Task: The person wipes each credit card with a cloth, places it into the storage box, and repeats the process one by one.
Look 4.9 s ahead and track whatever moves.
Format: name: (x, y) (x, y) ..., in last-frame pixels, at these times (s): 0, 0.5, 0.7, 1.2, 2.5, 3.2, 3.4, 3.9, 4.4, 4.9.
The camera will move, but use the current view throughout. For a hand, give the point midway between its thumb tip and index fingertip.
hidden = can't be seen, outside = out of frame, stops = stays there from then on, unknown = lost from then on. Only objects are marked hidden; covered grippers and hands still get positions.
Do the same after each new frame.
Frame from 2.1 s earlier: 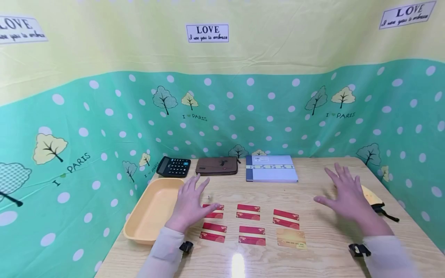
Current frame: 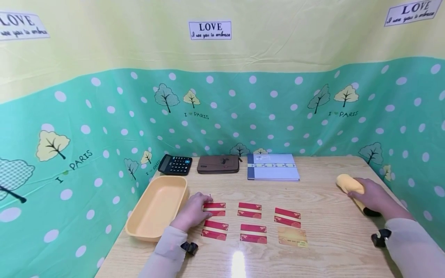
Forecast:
yellow cloth: (350, 186) (349, 186) (349, 186) (349, 185) (325, 165) (300, 151) (291, 154) (272, 162) (262, 168) (259, 171)
red credit card with gold stripe: (215, 209) (215, 208) (217, 208) (216, 206) (219, 171) (234, 161) (238, 162) (245, 168) (246, 172) (245, 172)
left hand: (209, 209) (209, 210) (210, 211) (210, 208) (207, 170) (220, 159) (223, 161) (231, 165) (239, 169) (241, 170)
right hand: (353, 189) (352, 189) (352, 189) (352, 188) (324, 164) (298, 151) (290, 154) (272, 163) (263, 169) (260, 171)

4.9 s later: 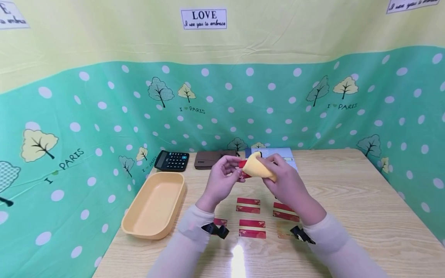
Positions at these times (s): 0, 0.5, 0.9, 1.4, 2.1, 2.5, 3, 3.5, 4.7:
yellow cloth: (257, 168) (259, 167) (262, 165) (261, 164) (269, 160) (284, 153) (283, 153) (281, 154) (272, 160)
red credit card with gold stripe: (243, 169) (246, 171) (245, 167) (244, 164) (245, 163) (243, 162) (241, 157) (242, 162) (246, 164)
left hand: (239, 166) (240, 166) (237, 165) (234, 162) (231, 161) (228, 161) (228, 162) (231, 160) (232, 161)
right hand: (259, 167) (260, 167) (262, 166) (262, 166) (271, 162) (286, 153) (286, 153) (284, 154) (274, 160)

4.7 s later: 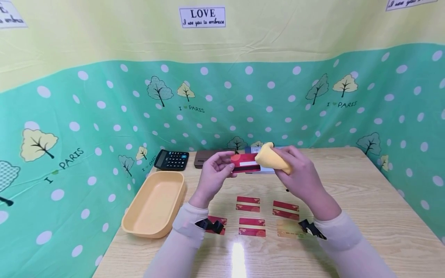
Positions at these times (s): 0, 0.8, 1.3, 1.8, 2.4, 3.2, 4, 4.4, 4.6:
yellow cloth: (271, 158) (259, 168) (257, 169) (261, 166) (262, 165) (277, 157) (305, 145) (314, 143) (317, 143)
red credit card with gold stripe: (245, 163) (243, 165) (243, 165) (245, 166) (245, 167) (248, 162) (243, 159) (224, 161) (212, 163)
left hand: (232, 160) (239, 165) (241, 166) (240, 166) (239, 165) (235, 162) (229, 161) (210, 166) (197, 167)
right hand: (273, 158) (260, 169) (257, 171) (262, 167) (264, 166) (279, 158) (305, 145) (314, 142) (316, 142)

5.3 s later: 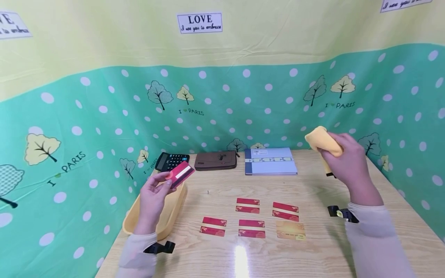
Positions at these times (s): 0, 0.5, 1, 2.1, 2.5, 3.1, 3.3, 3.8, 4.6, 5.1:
yellow cloth: (323, 142) (329, 142) (329, 142) (328, 142) (330, 141) (336, 141) (337, 141) (333, 141) stops
red credit card with gold stripe: (180, 175) (164, 183) (162, 191) (169, 201) stops
left hand: (166, 178) (149, 187) (147, 192) (153, 196) (158, 193) (193, 196) (205, 206) (214, 222) (212, 227) (210, 229)
right hand: (323, 141) (329, 140) (329, 141) (330, 141) (331, 140) (337, 139) (338, 139) (334, 140) (331, 142) (330, 142)

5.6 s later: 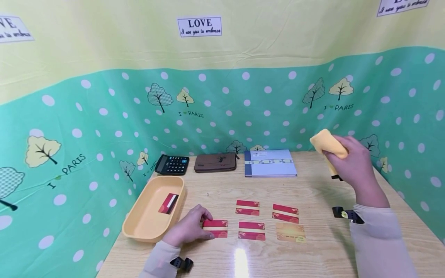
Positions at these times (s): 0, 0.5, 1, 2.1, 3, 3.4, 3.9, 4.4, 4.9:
yellow cloth: (328, 144) (328, 144) (327, 144) (305, 146) (275, 157) (266, 162) stops
red credit card with gold stripe: (216, 229) (219, 223) (218, 201) (238, 161) (246, 166) (249, 168) (251, 170) (248, 169) (246, 166)
left hand: (210, 230) (212, 219) (208, 198) (224, 158) (232, 164) (237, 165) (240, 167) (238, 165) (236, 164)
right hand: (328, 144) (328, 143) (327, 143) (305, 146) (276, 158) (267, 164) stops

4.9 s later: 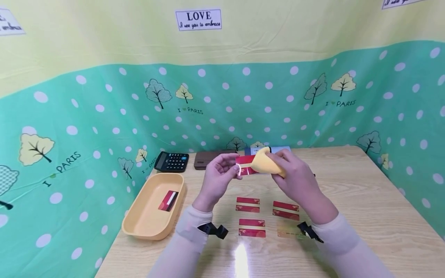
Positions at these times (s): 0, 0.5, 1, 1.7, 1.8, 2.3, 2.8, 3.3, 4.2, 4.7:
yellow cloth: (266, 162) (263, 164) (262, 164) (282, 153) (285, 151) (289, 148) (289, 149) (286, 150) (278, 156) (264, 165)
red credit card with gold stripe: (247, 164) (244, 164) (247, 169) (241, 159) (240, 158) (239, 155) (239, 158) (242, 159) (246, 161) (248, 169)
left hand: (237, 162) (236, 162) (239, 164) (225, 157) (224, 156) (226, 157) (226, 155) (227, 157) (231, 159) (242, 166)
right hand: (268, 164) (265, 166) (264, 166) (285, 153) (288, 151) (292, 148) (292, 149) (289, 150) (280, 156) (265, 166)

